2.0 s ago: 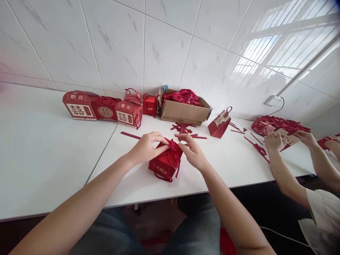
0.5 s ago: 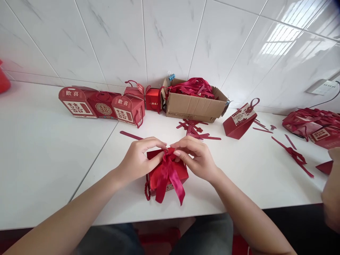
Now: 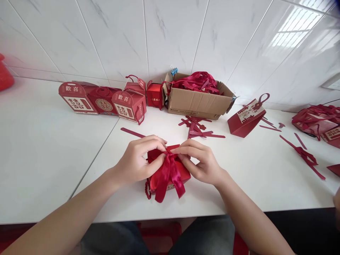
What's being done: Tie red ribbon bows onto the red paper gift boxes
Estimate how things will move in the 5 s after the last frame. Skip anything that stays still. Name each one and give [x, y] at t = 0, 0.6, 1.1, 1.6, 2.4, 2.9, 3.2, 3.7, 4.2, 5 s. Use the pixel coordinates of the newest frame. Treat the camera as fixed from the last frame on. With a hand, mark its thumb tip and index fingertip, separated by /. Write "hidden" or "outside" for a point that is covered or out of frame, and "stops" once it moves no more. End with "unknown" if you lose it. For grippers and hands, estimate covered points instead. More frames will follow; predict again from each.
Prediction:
red gift box with round gold emblem: [168, 172] [168, 172] [166, 172] [168, 171] [169, 169] [168, 170] [168, 169] [166, 163] [166, 163] [167, 166]
red satin ribbon bow: [169, 158] [167, 162] [169, 160] [168, 161] [169, 163] [170, 162] [169, 162] [166, 151] [165, 151] [168, 157]
left hand: [163, 153]/[167, 156] [161, 154]/[163, 158] [161, 153]/[168, 154] [162, 153]/[170, 157] [163, 153]/[169, 155] [164, 153]/[165, 152] [163, 153]/[161, 156] [162, 141]/[162, 142] [162, 141]/[162, 143] [161, 151]/[164, 151]
right hand: [183, 156]/[170, 155] [188, 163]/[168, 162] [185, 164]/[171, 154] [188, 160]/[170, 162] [188, 163]/[170, 170] [189, 160]/[175, 163] [188, 161]/[173, 164] [186, 155]/[170, 152] [186, 160]/[167, 153] [185, 156]/[189, 158]

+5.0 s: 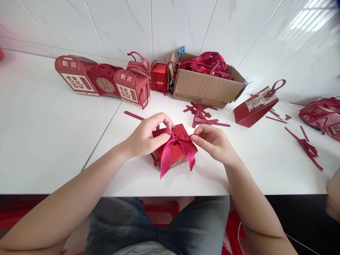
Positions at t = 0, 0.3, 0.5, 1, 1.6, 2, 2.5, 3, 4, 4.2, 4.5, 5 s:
red gift box with round gold emblem: [173, 148] [174, 150] [174, 151] [174, 150] [176, 151] [177, 151] stops
red satin ribbon bow: [174, 139] [175, 141] [175, 143] [177, 143] [179, 142] [179, 142] [178, 142] [179, 144] stops
left hand: [167, 133]/[170, 133] [164, 138]/[169, 140] [163, 139]/[168, 143] [172, 144]/[169, 143] [166, 144]/[170, 139] [169, 136]/[170, 136] [174, 135]/[174, 139] [176, 136]/[170, 144] [181, 131]/[173, 148] [181, 128]/[170, 150] [180, 135]/[169, 145] [178, 136]/[169, 144]
right hand: [192, 138]/[195, 141] [193, 138]/[195, 141] [196, 133]/[198, 144] [193, 149]/[193, 150] [192, 145]/[203, 148] [192, 145]/[203, 147] [194, 142]/[196, 138] [194, 141]/[185, 142] [198, 136]/[184, 138] [202, 134]/[185, 136] [189, 145]/[180, 149] [187, 148]/[185, 158]

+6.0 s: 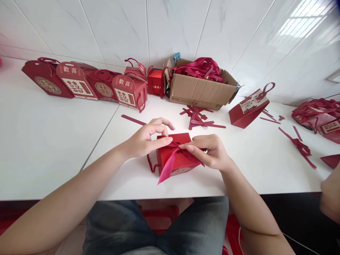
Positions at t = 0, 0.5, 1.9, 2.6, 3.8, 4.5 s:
red gift box with round gold emblem: [176, 156] [178, 155] [178, 155] [177, 148] [238, 114] [241, 111]
red satin ribbon bow: [177, 147] [181, 148] [178, 146] [179, 139] [246, 107] [247, 103]
left hand: [173, 139]/[164, 147] [171, 130]/[165, 150] [171, 140]/[163, 147] [171, 131]/[166, 139] [165, 128]/[163, 126] [140, 102]/[113, 91]
right hand: [188, 147]/[182, 153] [199, 131]/[189, 131] [184, 147]/[182, 147] [205, 121]/[192, 115] [232, 116]/[254, 112] [240, 120]/[256, 120]

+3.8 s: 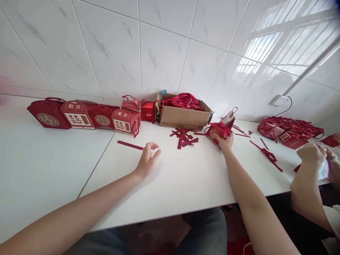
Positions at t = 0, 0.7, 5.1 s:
red gift box with double-happiness panel: [126, 122] [127, 122] [154, 143]
left hand: [160, 151]/[158, 148] [136, 129]/[113, 122] [159, 127]/[158, 131]
right hand: [214, 135]/[230, 130] [221, 138]/[233, 137] [161, 128]/[168, 129]

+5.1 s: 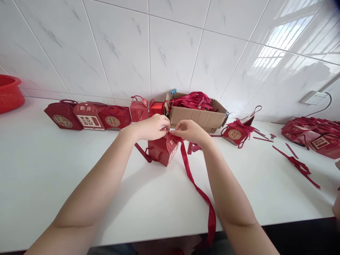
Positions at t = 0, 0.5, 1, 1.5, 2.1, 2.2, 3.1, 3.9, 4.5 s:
long red satin ribbon: [187, 166] [182, 160] [180, 164] [180, 163] [180, 164] [180, 164] hidden [149, 112] [149, 118]
left hand: [168, 131]/[167, 134] [166, 112]/[166, 114] [163, 131]/[160, 129] [158, 129]/[159, 126] [160, 132]/[161, 131] [160, 130]/[160, 132] unknown
right hand: [171, 132]/[178, 133] [174, 116]/[173, 120] [173, 116]/[175, 123] [163, 133]/[168, 136] [162, 131]/[166, 135] [163, 131]/[167, 135] [171, 125]/[173, 128] [184, 151]/[187, 152] [201, 117]/[195, 108]

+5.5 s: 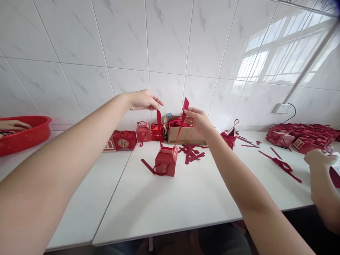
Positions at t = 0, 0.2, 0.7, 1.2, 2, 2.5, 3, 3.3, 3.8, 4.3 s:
red gift box with double-happiness panel: [166, 161] [167, 162] [167, 163] [166, 163] [167, 170] stops
long red satin ribbon: [179, 130] [176, 127] [177, 128] [179, 130] [177, 129] [168, 127] [174, 130] [176, 130] [175, 129] [165, 130]
left hand: [160, 110]/[163, 106] [162, 107]/[169, 103] [166, 101]/[162, 99] [161, 97]/[159, 95] [160, 110]/[168, 102] [168, 107]/[164, 97] [168, 105]/[166, 106] [166, 106]/[164, 107] [169, 106]/[168, 107] [171, 110]/[170, 106]
right hand: [184, 110]/[185, 112] [175, 109]/[179, 115] [177, 109]/[179, 112] [183, 107]/[184, 110] [177, 110]/[180, 116] [166, 111]/[168, 117] [174, 109]/[175, 115] [178, 108]/[178, 115] [173, 108]/[174, 112] [166, 114]/[169, 118]

